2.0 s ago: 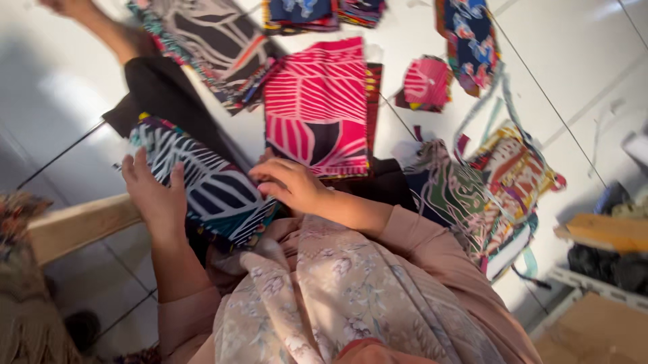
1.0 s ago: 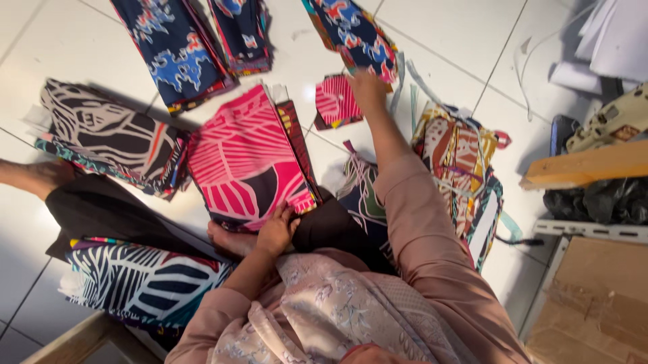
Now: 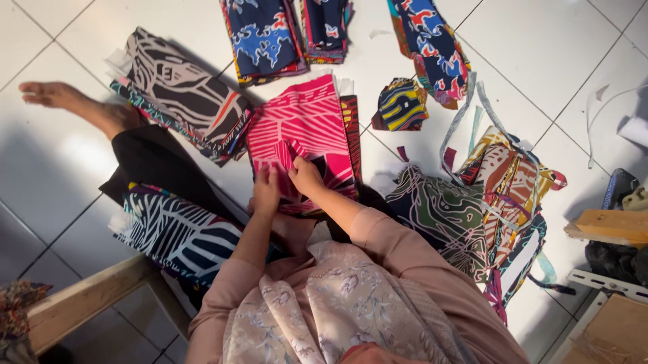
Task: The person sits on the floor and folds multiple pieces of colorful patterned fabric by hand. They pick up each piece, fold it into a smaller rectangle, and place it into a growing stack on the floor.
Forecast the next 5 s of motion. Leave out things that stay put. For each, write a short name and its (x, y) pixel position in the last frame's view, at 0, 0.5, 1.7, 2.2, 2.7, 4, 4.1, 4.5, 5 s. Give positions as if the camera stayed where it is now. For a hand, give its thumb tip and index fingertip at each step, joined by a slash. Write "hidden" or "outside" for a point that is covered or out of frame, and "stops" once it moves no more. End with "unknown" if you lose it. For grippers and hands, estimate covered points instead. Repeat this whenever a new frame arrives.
large pink striped fabric: (300, 142) (300, 147) (296, 137) (291, 134) (334, 120) (304, 147) (303, 145) (306, 148) (298, 143)
small pink striped fabric piece: (290, 155) (295, 163) (389, 129) (392, 125) (402, 127) (287, 164) (288, 163) (296, 159) (292, 147)
left hand: (273, 167)/(266, 163) (299, 175)/(291, 175) (343, 191)/(346, 175) (320, 175)/(319, 167) (325, 108)/(349, 64) (274, 198)/(267, 172) (276, 189)/(269, 173) (295, 161)/(288, 159) (298, 155)/(288, 149)
right hand: (288, 167)/(295, 165) (343, 176)/(357, 167) (393, 130)/(395, 118) (396, 125)/(397, 113) (405, 128)/(407, 115) (347, 181)/(360, 174) (350, 181)/(359, 177) (355, 192)/(359, 193) (330, 181)/(333, 179)

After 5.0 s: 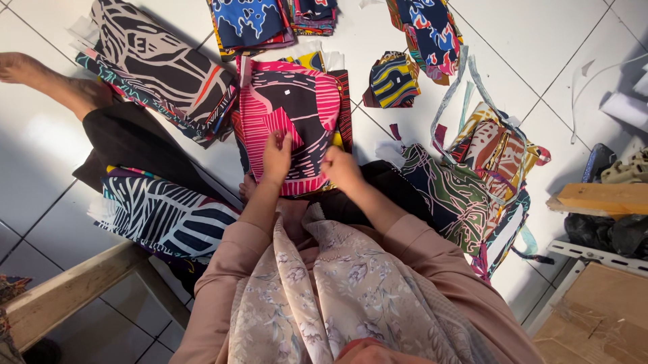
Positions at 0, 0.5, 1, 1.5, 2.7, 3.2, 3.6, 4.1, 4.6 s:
large pink striped fabric: (289, 123) (263, 134) (251, 170) (152, 246) (164, 222) stops
large yellow, green and red fabric: (307, 61) (307, 61) (307, 61) (307, 61) (286, 119) (269, 126) (268, 131) (300, 78) (302, 121)
left hand: (289, 136)/(278, 130) (261, 153)/(251, 149) (233, 145)/(223, 132) (127, 244)/(56, 243) (318, 172)/(317, 164) (294, 136)/(291, 128) (266, 141)/(267, 134) (295, 115)/(277, 75) (280, 168)/(255, 143)
right hand: (323, 162)/(326, 161) (291, 163)/(300, 149) (271, 176)/(249, 144) (224, 240)/(209, 220) (344, 159)/(346, 153) (293, 191)/(295, 184) (307, 159)/(311, 150) (366, 113)/(355, 105) (366, 89)/(381, 70)

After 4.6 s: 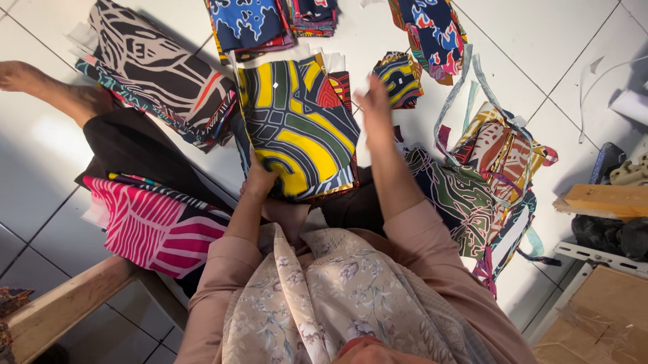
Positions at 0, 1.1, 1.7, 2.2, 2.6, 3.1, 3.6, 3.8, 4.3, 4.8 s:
large yellow, green and red fabric: (297, 126) (305, 129) (290, 134) (285, 141) (288, 140) (275, 142) (253, 154) (258, 156) (272, 178) (270, 191)
small yellow and green fabric piece: (399, 80) (399, 78) (287, 148) (293, 155) (293, 150) (289, 148) hidden hidden hidden hidden
left hand: (277, 174)/(251, 150) (273, 171)/(248, 151) (264, 179)/(248, 163) (291, 172)/(276, 151) (294, 163)/(289, 151) (280, 144)/(272, 137) (255, 160)/(241, 158) (256, 156)/(242, 152) (259, 163)/(272, 164) (255, 183)/(259, 170)
right hand: (356, 93)/(371, 73) (421, 80)/(428, 81) (289, 153)/(294, 153) (325, 151)/(331, 141) (341, 161)/(349, 156) (306, 166)/(313, 164) (284, 173)/(291, 159) (277, 180)/(282, 162) (298, 179)/(288, 175) (296, 197)/(284, 192)

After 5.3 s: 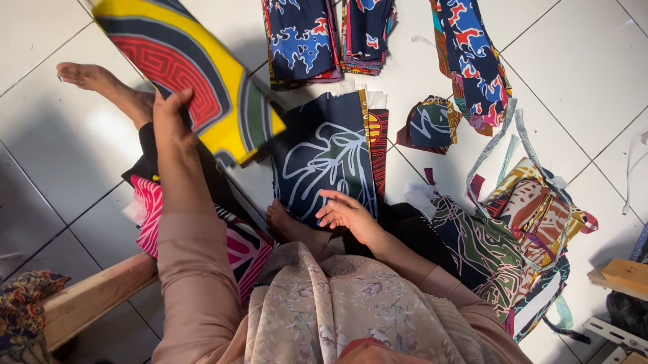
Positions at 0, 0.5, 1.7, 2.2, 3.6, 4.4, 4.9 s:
large yellow, green and red fabric: (190, 76) (199, 80) (197, 231) stops
large navy leaf-print fabric: (324, 160) (324, 160) (326, 161) (318, 158) (351, 153) (346, 156) (337, 149)
small navy leaf-print fabric piece: (432, 124) (432, 124) (432, 124) (432, 124) (435, 123) (411, 106) (336, 154)
left hand: (194, 101)/(181, 77) (197, 99)/(185, 82) (350, 222)/(344, 207) (344, 174)/(343, 167) (312, 176)/(305, 148) (306, 183)/(296, 175) (308, 181)/(293, 171)
right hand: (334, 202)/(321, 195) (327, 203)/(318, 197) (371, 195)/(375, 188) (353, 206)/(352, 194) (445, 132)/(457, 130) (400, 121)/(406, 113) (346, 169)/(346, 168)

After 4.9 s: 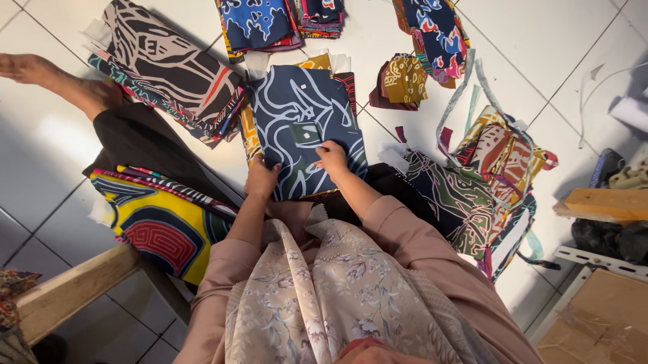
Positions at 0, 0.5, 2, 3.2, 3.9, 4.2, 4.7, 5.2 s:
large navy leaf-print fabric: (306, 129) (309, 130) (290, 130) (173, 225) (167, 216) stops
large mustard circle-print fabric: (249, 131) (249, 131) (249, 131) (249, 131) (299, 130) (297, 126) (297, 115) (307, 82)
small mustard patterned fabric piece: (404, 80) (404, 80) (404, 80) (404, 80) (404, 80) (425, 85) (431, 84) (468, 54)
left hand: (279, 165)/(262, 156) (301, 142)/(287, 137) (280, 154)/(267, 147) (150, 212)/(97, 199) (354, 169)/(350, 160) (331, 167)/(329, 156) (335, 123)/(325, 116) (287, 141)/(283, 131)
right hand: (318, 148)/(318, 148) (326, 147)/(334, 137) (307, 163)/(310, 158) (306, 128)/(304, 123) (427, 107)/(439, 108) (435, 98)/(441, 102) (440, 83)/(440, 80) (457, 56)/(461, 55)

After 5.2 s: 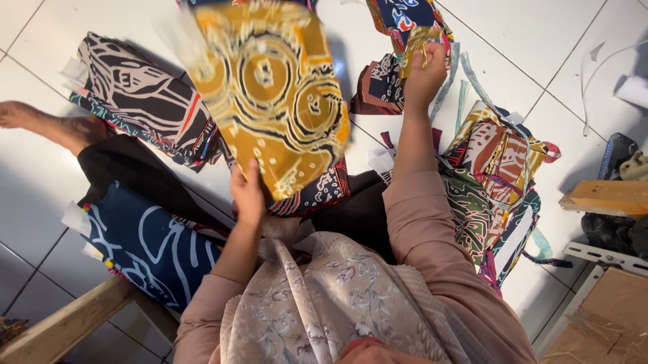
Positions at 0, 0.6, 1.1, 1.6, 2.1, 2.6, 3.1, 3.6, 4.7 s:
large mustard circle-print fabric: (271, 96) (273, 148) (273, 155) (244, 154) (244, 165) (185, 249) (130, 281) (159, 236) (159, 236)
small mustard patterned fabric piece: (420, 49) (290, 146) (306, 149) hidden hidden hidden hidden hidden hidden
large navy fabric with orange circles: (316, 192) (316, 192) (316, 192) (316, 192) (316, 192) (316, 192) (316, 192) (273, 154) (289, 133)
small navy speckled fabric piece: (386, 79) (386, 79) (386, 79) (386, 79) (386, 79) (386, 79) (386, 79) (391, 77) (402, 83)
left hand: (253, 159)/(250, 150) (269, 187)/(253, 174) (268, 187)/(258, 175) (256, 183)/(253, 175) (258, 175)/(262, 176) (210, 198)/(205, 182) (131, 275)/(91, 260) (331, 198)/(336, 181) (310, 169)/(299, 154)
right hand: (418, 50)/(421, 48) (287, 164)/(290, 160) (335, 159)/(345, 145) (277, 190)/(282, 185) (281, 159)/(294, 157) (249, 210)/(237, 197) (219, 261)/(211, 241) (394, 89)/(396, 89) (403, 87)/(414, 79)

